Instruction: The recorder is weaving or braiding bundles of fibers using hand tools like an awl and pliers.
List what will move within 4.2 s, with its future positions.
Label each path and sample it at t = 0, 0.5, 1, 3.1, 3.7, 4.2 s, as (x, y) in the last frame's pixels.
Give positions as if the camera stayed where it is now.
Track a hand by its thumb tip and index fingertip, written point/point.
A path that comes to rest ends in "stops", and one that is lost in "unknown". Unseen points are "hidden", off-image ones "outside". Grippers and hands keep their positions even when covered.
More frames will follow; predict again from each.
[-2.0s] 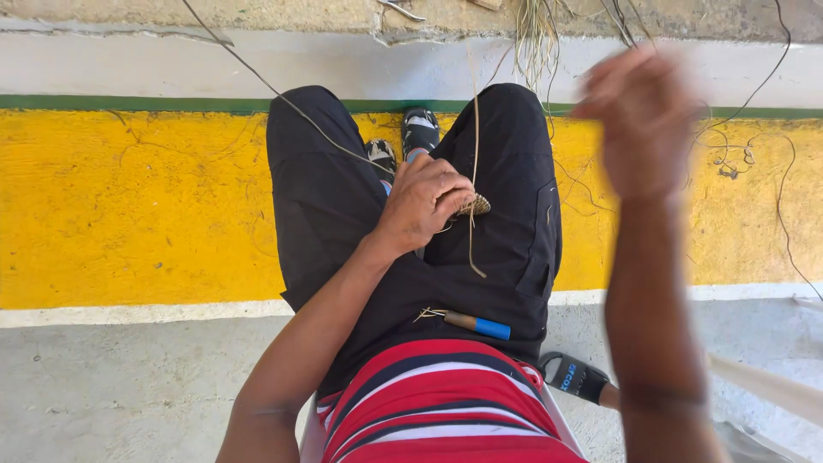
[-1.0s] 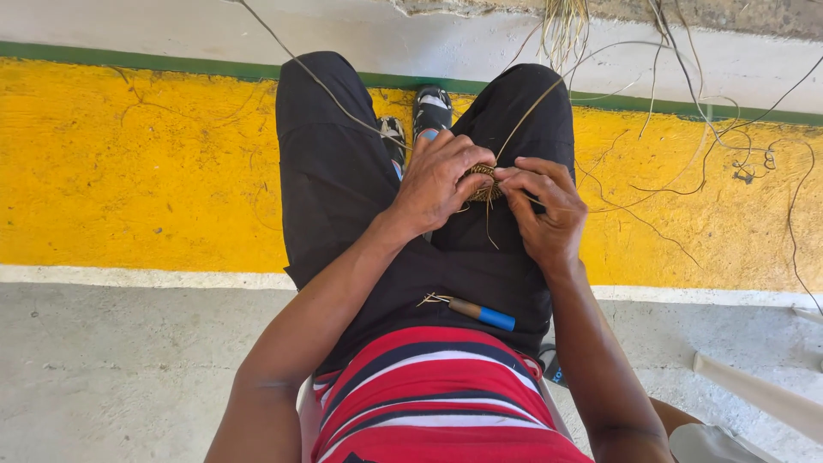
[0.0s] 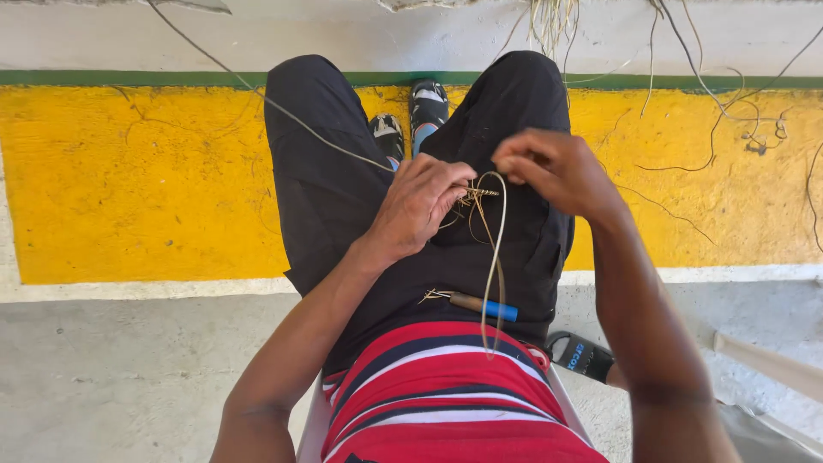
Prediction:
small woven fiber disc: (476, 193) (481, 191) (479, 189) (467, 192) (460, 186) (461, 186)
long pale weaving strand: (490, 283) (518, 129) (497, 226) (521, 121) (515, 104) (626, 76)
left hand: (465, 198)/(476, 177) (471, 192)/(473, 180) (472, 185)/(478, 179) (456, 178)/(465, 171) (455, 173)/(471, 161) (454, 174)/(471, 160)
right hand: (496, 177)/(493, 170) (527, 64)/(525, 67) (500, 158)/(497, 154) (572, 3)/(576, 11) (485, 189)/(494, 186) (484, 181)/(490, 180)

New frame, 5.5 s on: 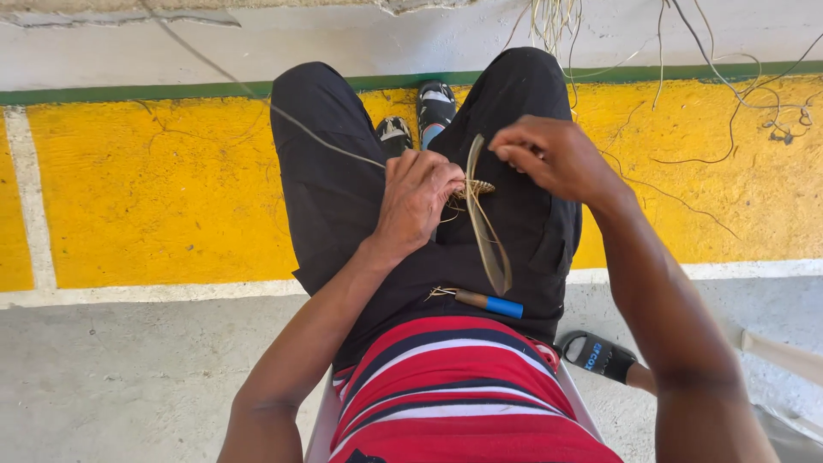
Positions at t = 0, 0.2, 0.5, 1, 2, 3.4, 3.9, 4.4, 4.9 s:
small woven fiber disc: (472, 188) (471, 191) (466, 190) (473, 186) (473, 179) (470, 176) (467, 172) (471, 180) (474, 180)
blue-handled awl: (486, 302) (486, 302) (486, 302) (486, 302) (486, 302) (486, 302) (476, 305) (480, 305) (517, 238)
long pale weaving strand: (495, 264) (509, 287) (520, 275) (526, 258) (473, 131) (483, 83) (473, 86) (461, 98) (517, 86)
left hand: (462, 185)/(462, 175) (466, 192)/(462, 183) (469, 193)/(468, 184) (467, 179)/(472, 171) (462, 174)/(480, 163) (467, 174)/(470, 156) (465, 163)/(461, 150) (457, 173)/(459, 165) (466, 177)/(463, 168)
right hand: (495, 164)/(489, 154) (478, 180)/(471, 172) (488, 153)/(483, 143) (493, 154)/(487, 147) (476, 34)/(465, 13) (631, 7)/(638, 12) (480, 306)/(477, 283) (481, 315)/(476, 288) (502, 243)/(505, 209)

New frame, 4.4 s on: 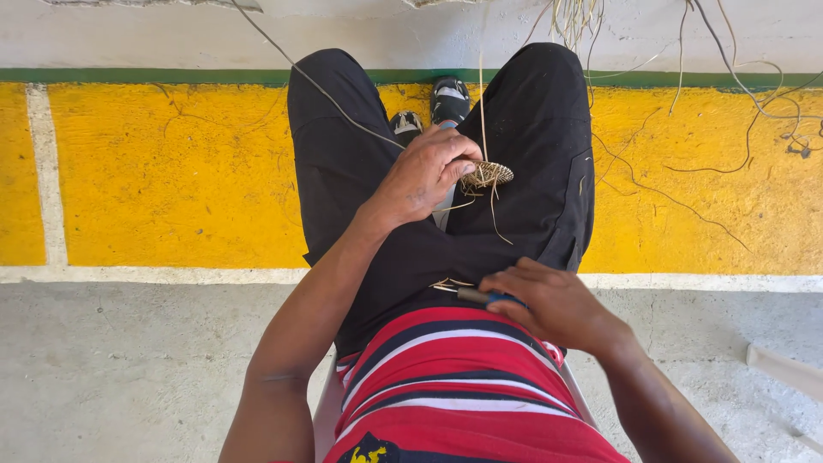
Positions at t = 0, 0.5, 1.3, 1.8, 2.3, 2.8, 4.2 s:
blue-handled awl: (489, 297) (529, 232) (507, 218) (509, 206) (507, 205) (509, 206) (494, 290)
long pale weaving strand: (481, 90) (538, 80) (572, 120) (545, 81) (554, 97) (546, 90) (535, 88)
left hand: (473, 165)/(475, 157) (481, 169)/(479, 159) (491, 184)/(485, 176) (486, 180)/(479, 177) (486, 181)/(482, 175) (490, 180)/(491, 166) (486, 179)/(487, 163)
right hand: (489, 307)/(486, 281) (514, 236)/(519, 203) (509, 218)/(502, 195) (510, 215)/(498, 182) (509, 209)/(495, 184) (506, 212)/(499, 179) (502, 285)/(500, 261)

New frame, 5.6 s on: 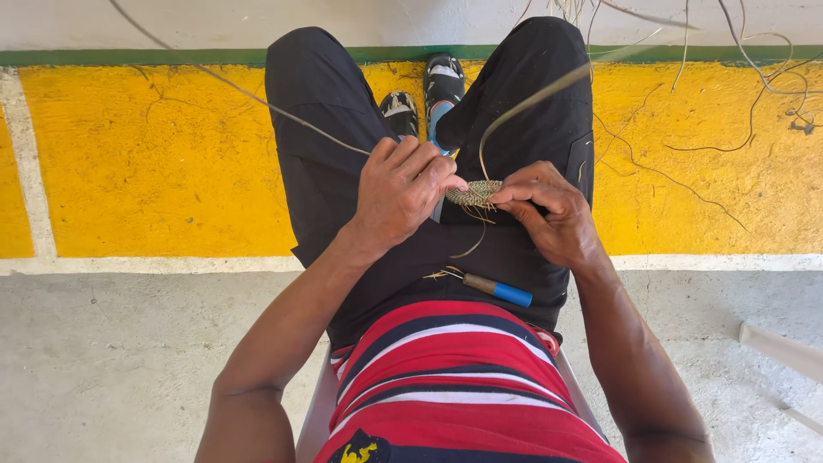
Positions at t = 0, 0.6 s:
long pale weaving strand: (540, 94) (607, 177)
left hand: (465, 187)/(449, 167) (470, 199)/(446, 185)

